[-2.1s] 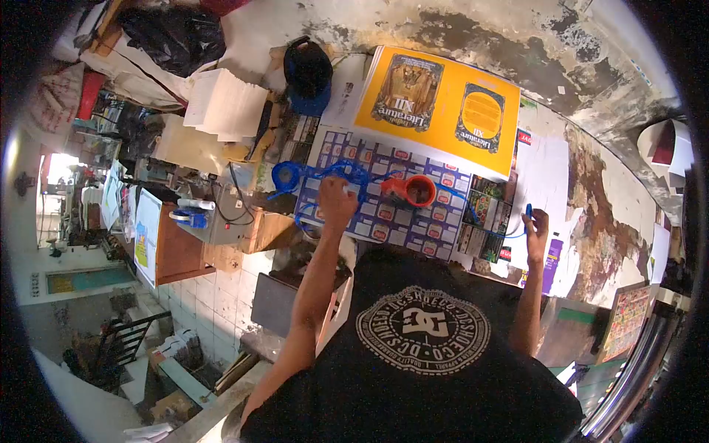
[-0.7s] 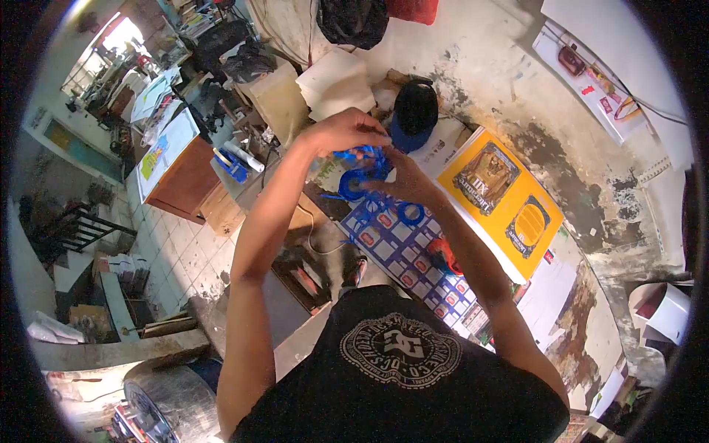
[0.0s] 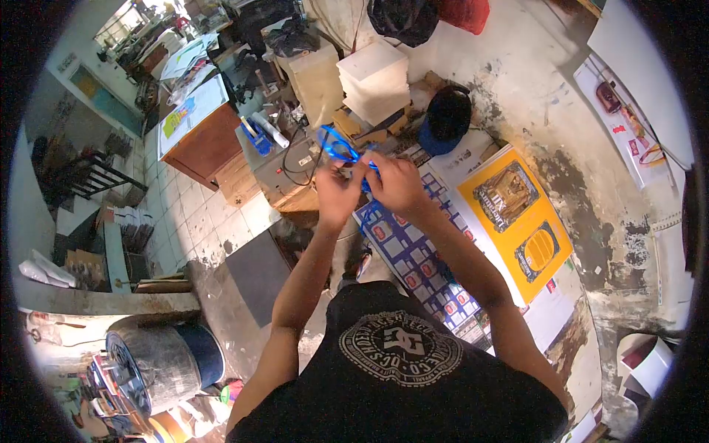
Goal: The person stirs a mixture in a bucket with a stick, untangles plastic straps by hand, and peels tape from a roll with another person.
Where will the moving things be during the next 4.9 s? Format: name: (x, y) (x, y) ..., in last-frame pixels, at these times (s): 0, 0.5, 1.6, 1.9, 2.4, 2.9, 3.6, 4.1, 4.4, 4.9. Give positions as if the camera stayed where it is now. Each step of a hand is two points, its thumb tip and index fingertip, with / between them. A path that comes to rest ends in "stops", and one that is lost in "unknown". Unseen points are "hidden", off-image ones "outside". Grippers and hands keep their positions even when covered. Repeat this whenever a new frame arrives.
tangled blue plastic straps: (346, 153) (353, 154) (348, 84) (352, 90) (328, 88) (337, 71) (343, 74) (339, 67) (353, 63) (362, 82)
left hand: (365, 162)/(363, 161) (346, 132)/(354, 113) (325, 32)/(329, 22) (335, 21)/(337, 14) (327, 9)/outside (325, 2)/(324, 1) outside outside outside (354, 29)/(362, 31)
right hand: (361, 174)/(370, 161) (386, 175)/(383, 115) (381, 110)/(371, 99) (403, 125)/(403, 55) (369, 105)/(367, 91) (525, 111)/(516, 103) (365, 81)/(383, 28) (360, 42)/(357, 20) (363, 35)/(360, 43) (376, 34)/(380, 46)

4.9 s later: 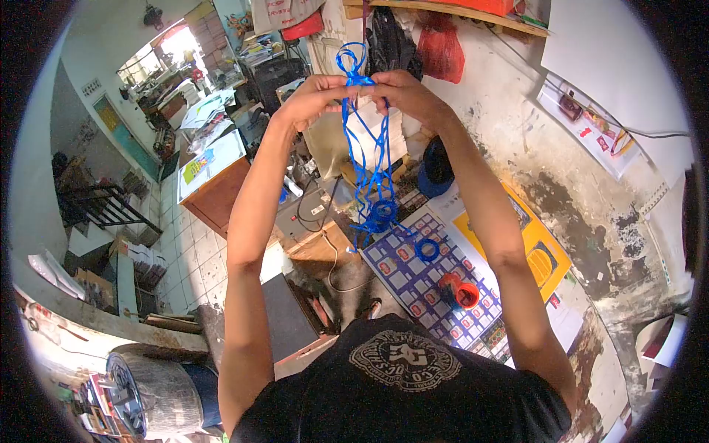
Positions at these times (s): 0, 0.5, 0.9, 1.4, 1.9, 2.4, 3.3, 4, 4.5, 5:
tangled blue plastic straps: (360, 127) (358, 138) (359, 144) (351, 147) (352, 155) (357, 157) (349, 161) (356, 189) (366, 215) (371, 211)
left hand: (352, 90)/(358, 91) (341, 94)/(345, 99) (362, 101)/(358, 111) (351, 80)/(350, 91) (349, 115)/(349, 112) (360, 110)/(360, 115) (349, 99)/(350, 107) (363, 137)/(366, 142) (375, 169)/(376, 172) (378, 165)/(376, 158)
right hand: (367, 92)/(370, 101) (379, 96)/(381, 102) (371, 103)/(378, 108) (362, 105)/(360, 112) (378, 111)/(381, 116) (369, 111)/(367, 114) (369, 122)/(369, 121) (371, 155)/(370, 148) (386, 179)/(386, 176) (390, 173)/(393, 168)

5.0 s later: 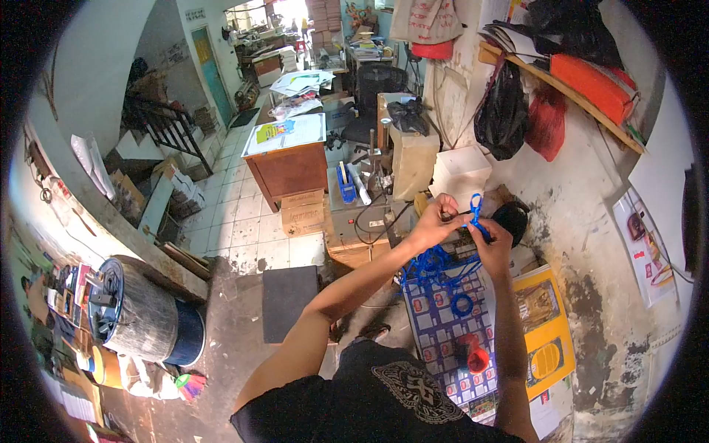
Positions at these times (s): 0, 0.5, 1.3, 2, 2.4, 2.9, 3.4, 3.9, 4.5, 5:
tangled blue plastic straps: (441, 255) (443, 254) (444, 255) (442, 266) (445, 264) (449, 263) (446, 269) (447, 266) (441, 270) (445, 264)
left hand: (466, 217)/(465, 209) (463, 218)/(468, 217) (463, 220)/(467, 219) (464, 227)/(473, 225) (465, 235)/(471, 225) (460, 235)/(462, 228) (454, 231)/(451, 223) (455, 232)/(457, 220) (457, 248)/(464, 245) (459, 237)/(465, 235)
right hand: (472, 228)/(476, 224) (469, 229)/(473, 222) (476, 231)/(477, 223) (484, 227)/(485, 228) (478, 233)/(479, 228) (469, 237)/(471, 231) (461, 237)/(463, 231) (464, 240)/(467, 230) (472, 238)/(467, 233) (464, 238)/(468, 229)

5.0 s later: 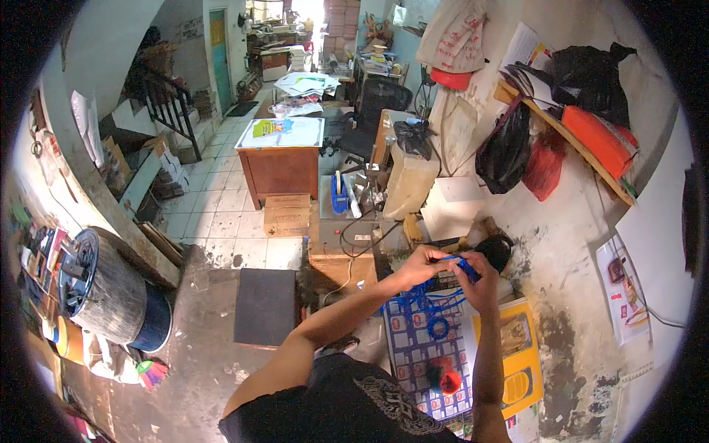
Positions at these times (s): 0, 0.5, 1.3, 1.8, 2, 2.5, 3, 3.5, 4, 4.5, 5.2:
tangled blue plastic straps: (438, 288) (457, 279) (470, 254) (469, 264) (474, 278) (469, 273) (410, 241) (393, 233) (375, 266) (383, 295) (409, 314)
left hand: (455, 264)/(459, 262) (457, 254)/(454, 254) (394, 201)/(397, 211) (400, 212)/(390, 203) (441, 256)/(436, 255) (438, 245)/(441, 253) (400, 201)/(402, 213) (391, 192)/(386, 205) (344, 239)/(340, 247) (330, 286)/(323, 285) (426, 330)/(433, 315)
right hand: (460, 266)/(463, 258) (468, 256)/(466, 258) (515, 246)/(490, 253) (469, 245)/(460, 240) (460, 238)/(447, 240) (456, 234)/(446, 227) (437, 313)/(448, 278) (438, 323)/(457, 295) (412, 309)/(414, 274) (444, 327)/(452, 308) (437, 326)/(447, 320)

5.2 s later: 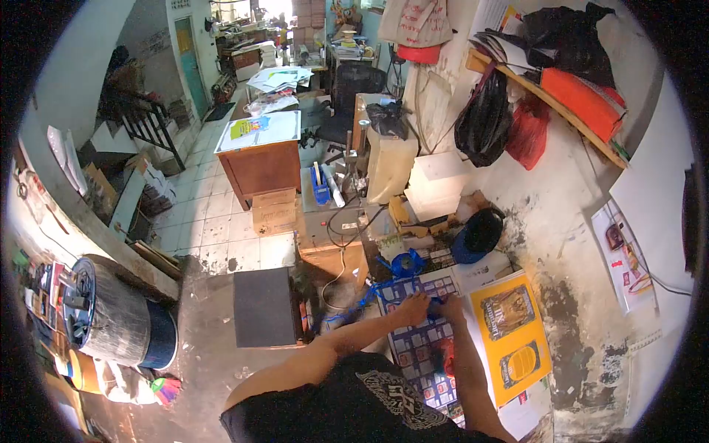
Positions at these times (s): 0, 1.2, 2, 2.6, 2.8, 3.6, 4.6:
small blue strap roll: (434, 309) (524, 277) (512, 280) (493, 310) (470, 338) (476, 299) (553, 296)
left hand: (422, 314)/(429, 298) (474, 252)/(480, 245) (480, 273)/(485, 267) (464, 306)/(467, 301) (452, 315)/(456, 310) (455, 303)/(458, 297) (465, 281)/(468, 276)
right hand: (435, 308)/(444, 301) (491, 268)/(497, 251) (506, 275)/(510, 267) (493, 301)/(497, 293) (471, 321)/(470, 312) (486, 295)/(492, 287) (483, 282)/(490, 269)

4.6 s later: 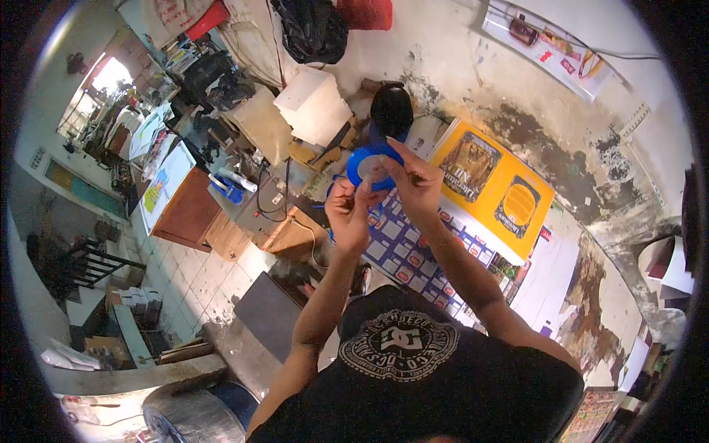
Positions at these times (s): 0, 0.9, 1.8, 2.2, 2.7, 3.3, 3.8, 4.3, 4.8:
small blue strap roll: (374, 168) (382, 200) (377, 187) (395, 217) (394, 234) (392, 238) (380, 208) (356, 208) (366, 176)
left hand: (364, 184)/(366, 176) (368, 196)/(371, 187) (362, 190)/(367, 190) (379, 216)/(380, 204) (379, 233)/(377, 226) (379, 239)/(380, 222) (365, 213)/(363, 207) (350, 215)/(344, 201) (345, 174)/(344, 159)
right hand: (387, 170)/(383, 153) (382, 185)/(373, 169) (397, 186)/(396, 171) (407, 211)/(392, 195) (403, 223)/(394, 212) (406, 233)/(394, 225) (397, 208)/(394, 189) (399, 213)/(396, 206) (394, 183)/(382, 156)

